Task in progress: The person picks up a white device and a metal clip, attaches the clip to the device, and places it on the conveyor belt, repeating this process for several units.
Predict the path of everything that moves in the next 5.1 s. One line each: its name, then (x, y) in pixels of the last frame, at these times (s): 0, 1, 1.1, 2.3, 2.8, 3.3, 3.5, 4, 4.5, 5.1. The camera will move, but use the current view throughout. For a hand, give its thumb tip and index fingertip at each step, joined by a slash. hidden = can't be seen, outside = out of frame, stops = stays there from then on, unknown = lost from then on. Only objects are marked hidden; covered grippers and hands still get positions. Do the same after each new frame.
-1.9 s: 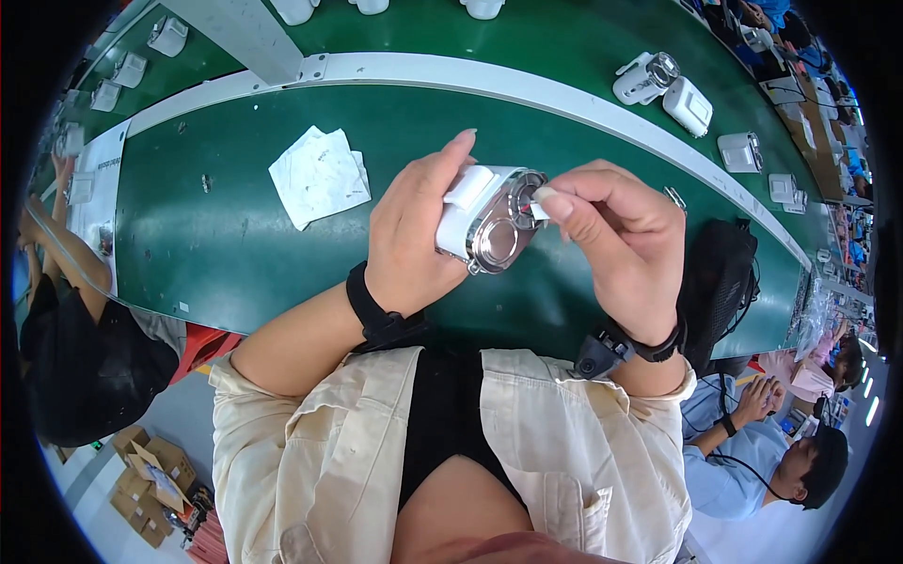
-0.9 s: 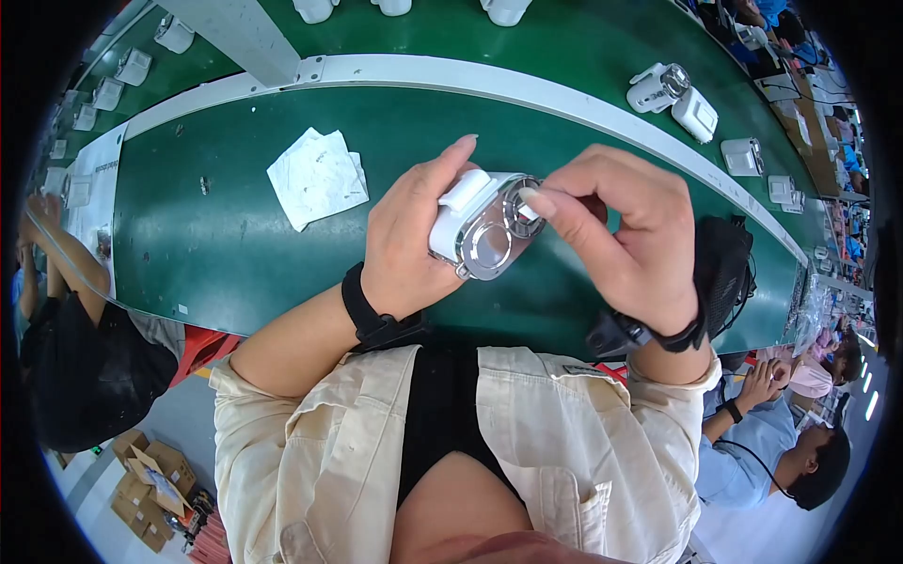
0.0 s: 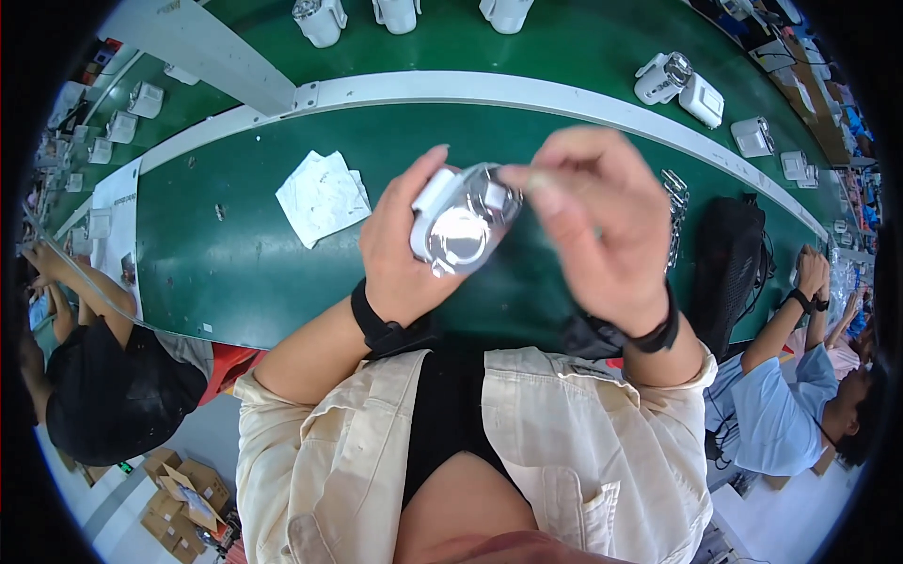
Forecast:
white device with chrome end: (464, 219) (594, 29) (606, 27) (751, 102) stops
white device with chrome end: (505, 11) (505, 11) (505, 11) (420, 215) (416, 230) (406, 171) (351, 242) (352, 309) (380, 359) (400, 178)
left hand: (489, 228)/(447, 152) (495, 224)/(388, 116) (487, 225)/(380, 119) (436, 208)/(365, 128) (445, 219)/(377, 143) (421, 171)/(364, 100) (400, 230)/(307, 159) (378, 281)/(276, 222) (414, 306)/(311, 239) (440, 199)/(362, 106)
right hand: (518, 207)/(507, 150) (605, 10)/(586, 2) outside (461, 228)/(466, 180) (461, 212)/(460, 196) (462, 180)/(452, 146) (422, 248)/(404, 218) (407, 293)/(384, 270) (449, 328)/(447, 312) (481, 183)/(445, 130)

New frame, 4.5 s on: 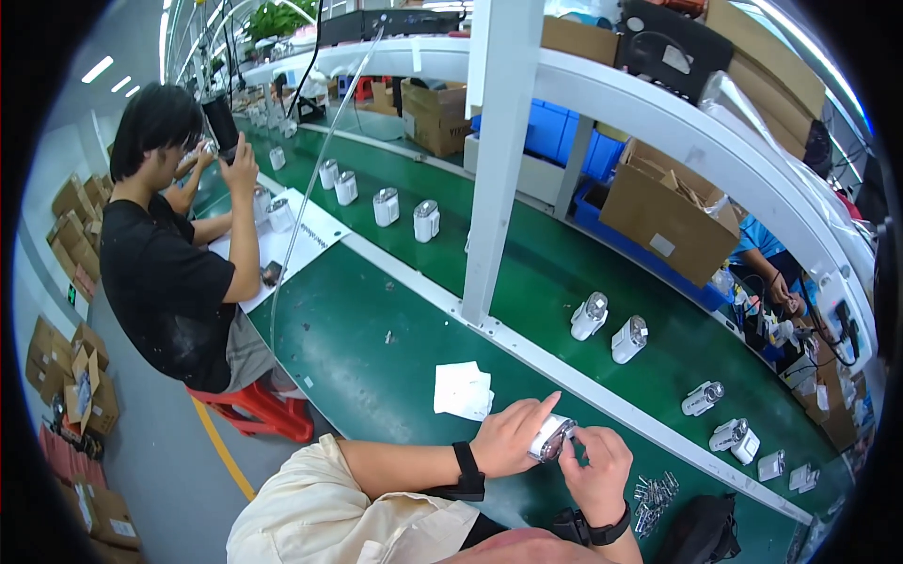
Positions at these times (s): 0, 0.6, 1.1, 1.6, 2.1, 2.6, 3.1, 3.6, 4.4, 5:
white device with chrome end: (552, 439) (571, 395) (595, 416) (602, 408) (602, 416) (626, 410) (688, 381) stops
white device with chrome end: (629, 338) (629, 338) (629, 338) (629, 338) (629, 338) (629, 338) (629, 338) (656, 386) (599, 429) (595, 413)
left hand: (546, 442)/(556, 392) (565, 414)/(569, 361) (573, 437)/(580, 382) (575, 431)/(578, 377) (574, 441)/(578, 380) (588, 445)/(584, 381) (584, 437)/(577, 380) (573, 452)/(569, 391) (580, 461)/(590, 396) (572, 439)/(580, 382)
right hand: (569, 447)/(577, 436) (595, 409)/(595, 387) (593, 418)/(583, 392) (598, 414)/(583, 388) (597, 416)/(579, 396) (629, 405)/(616, 395) (702, 362)/(708, 359) (644, 400)/(665, 370) (609, 434)/(615, 432) (602, 416)/(605, 427)

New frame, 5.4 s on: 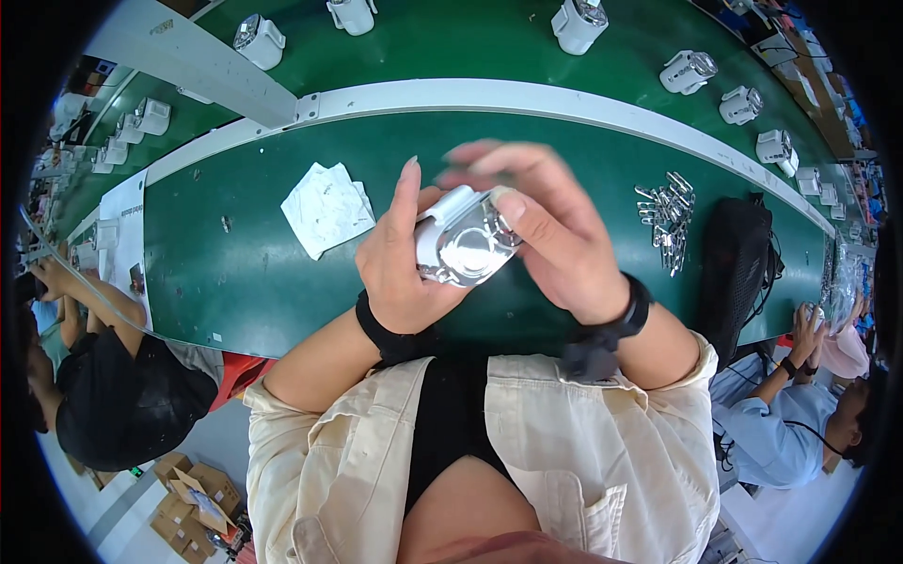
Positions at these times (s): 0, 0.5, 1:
white device with chrome end: (467, 237) (497, 238) (482, 243)
right hand: (511, 184)/(495, 180) (521, 206)/(461, 185) (496, 257)/(450, 211)

